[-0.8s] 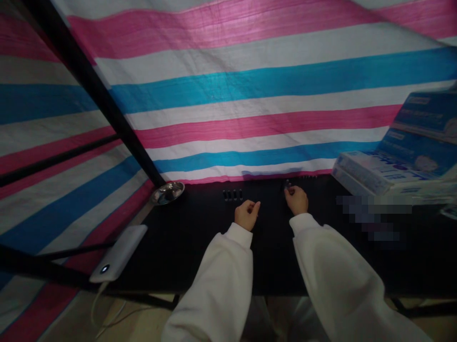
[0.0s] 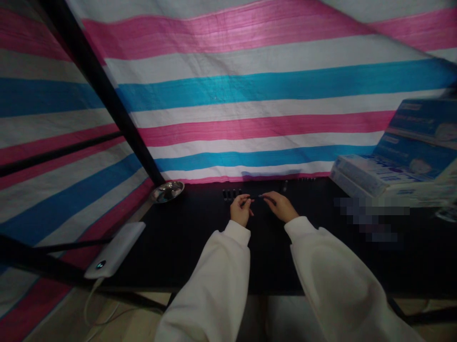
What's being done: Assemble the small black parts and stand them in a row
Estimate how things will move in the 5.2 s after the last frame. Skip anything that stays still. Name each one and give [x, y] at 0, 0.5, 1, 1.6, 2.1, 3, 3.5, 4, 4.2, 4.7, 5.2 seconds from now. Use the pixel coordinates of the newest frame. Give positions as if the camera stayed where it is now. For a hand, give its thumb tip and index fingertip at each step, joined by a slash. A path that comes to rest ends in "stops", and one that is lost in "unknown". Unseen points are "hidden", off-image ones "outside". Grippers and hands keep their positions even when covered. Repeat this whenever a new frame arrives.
small black bolt-like part: [258, 197] [260, 196] [262, 195] [260, 200] [258, 200] [248, 194] stops
small black bolt-like part: [286, 185] [286, 185] [286, 185] [286, 185] [286, 185] [286, 185] [286, 185] [286, 185] [284, 188] [263, 199] [258, 203]
left hand: [251, 199]/[249, 196] [255, 199]/[251, 197] [257, 200]/[253, 200] [257, 201]/[254, 201] [253, 197]/[252, 202] [234, 196]/[239, 200] [235, 195]/[240, 200] [236, 196]/[240, 200] [236, 196]/[240, 200] [262, 205]/[259, 196] [261, 207]/[261, 201]
right hand: [266, 200]/[261, 196] [268, 198]/[261, 193] [268, 197]/[263, 189] [261, 203]/[257, 190] [258, 204]/[256, 199] [251, 204]/[253, 199] [289, 201]/[291, 198] [280, 190]/[286, 188] [282, 190]/[285, 189] [265, 201]/[263, 199] [265, 205]/[258, 199]

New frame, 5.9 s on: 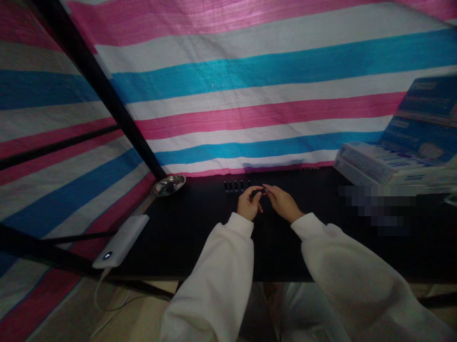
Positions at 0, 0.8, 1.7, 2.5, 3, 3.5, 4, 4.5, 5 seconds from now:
small black bolt-like part: [260, 191] [265, 191] [265, 179] [255, 185] stops
left hand: [263, 192]/[263, 189] [265, 196]/[264, 192] [247, 185]/[250, 191] [239, 186]/[243, 192] [243, 187]/[246, 192] [263, 203]/[262, 207] stops
right hand: [268, 193]/[262, 185] [268, 194]/[263, 182] [264, 184]/[265, 184] [254, 191]/[257, 190] [274, 200]/[273, 198] [274, 206]/[276, 207] stops

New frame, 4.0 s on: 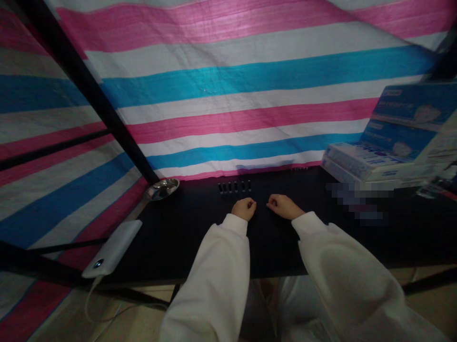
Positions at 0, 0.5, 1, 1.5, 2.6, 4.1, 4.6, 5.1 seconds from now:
small black bolt-like part: [249, 185] [249, 185] [249, 185] [249, 185] [249, 186] [258, 193] [257, 196] [259, 188]
left hand: [256, 204]/[256, 207] [256, 204]/[255, 206] [256, 204]/[256, 207] [256, 204]/[256, 207] [233, 190]/[236, 194] [254, 194]/[253, 194] [247, 189]/[246, 195] [253, 193]/[250, 194]
right hand: [268, 205]/[270, 206] [268, 205]/[270, 206] [268, 205]/[269, 206] [268, 205]/[270, 206] [249, 192]/[252, 186] [263, 188]/[263, 200] [256, 197]/[256, 196] [260, 194]/[258, 193]

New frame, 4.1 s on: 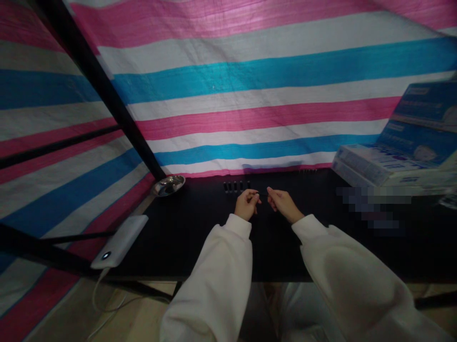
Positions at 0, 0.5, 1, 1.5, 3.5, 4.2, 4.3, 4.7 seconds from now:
small black bolt-like part: [264, 194] [263, 196] [266, 188] [262, 199] [290, 177] stops
left hand: [260, 194]/[258, 194] [252, 189]/[251, 195] [259, 193]/[255, 195] [262, 196]/[261, 198] [252, 193]/[255, 196] [238, 191]/[241, 194] [240, 190]/[244, 193] [257, 193]/[253, 193]
right hand: [269, 189]/[269, 201] [262, 197]/[262, 197] [266, 195]/[264, 193] [263, 205]/[263, 204] [290, 192]/[294, 189] [249, 190]/[252, 190] [250, 190]/[252, 188] [263, 196]/[256, 188]

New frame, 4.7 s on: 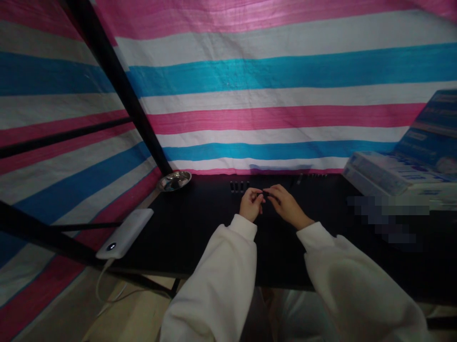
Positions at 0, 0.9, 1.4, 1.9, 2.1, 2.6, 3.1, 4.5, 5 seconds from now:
small black bolt-like part: [262, 193] [271, 200] [273, 196] [274, 197] [272, 198] [266, 202] [269, 193] [298, 182] [296, 183]
left hand: [265, 194]/[261, 194] [272, 203]/[268, 200] [270, 194]/[267, 205] [265, 190]/[262, 205] [263, 189]/[260, 204] [261, 191]/[258, 200] [267, 196]/[262, 197] [265, 199]/[264, 207] [266, 201]/[266, 208]
right hand: [271, 197]/[264, 189] [276, 192]/[277, 203] [275, 191]/[275, 203] [275, 194]/[273, 202] [272, 197]/[271, 201] [267, 204]/[265, 201] [272, 198]/[269, 196] [298, 187]/[299, 188] [293, 186]/[295, 186]

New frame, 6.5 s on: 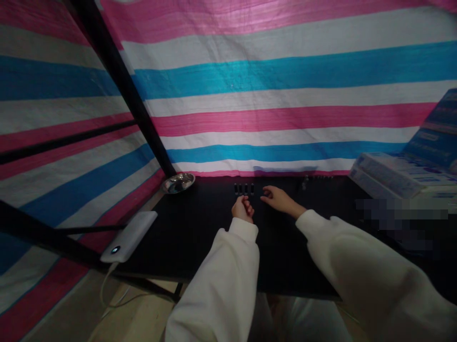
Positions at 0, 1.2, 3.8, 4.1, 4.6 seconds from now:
small black bolt-like part: [252, 189] [270, 196] [265, 205] stops
left hand: [244, 195]/[247, 198] [267, 197]/[265, 194] unknown
right hand: [263, 198]/[263, 190] [282, 193]/[278, 189] [269, 207]/[266, 205] [269, 211]/[270, 210] [268, 212]/[270, 214]

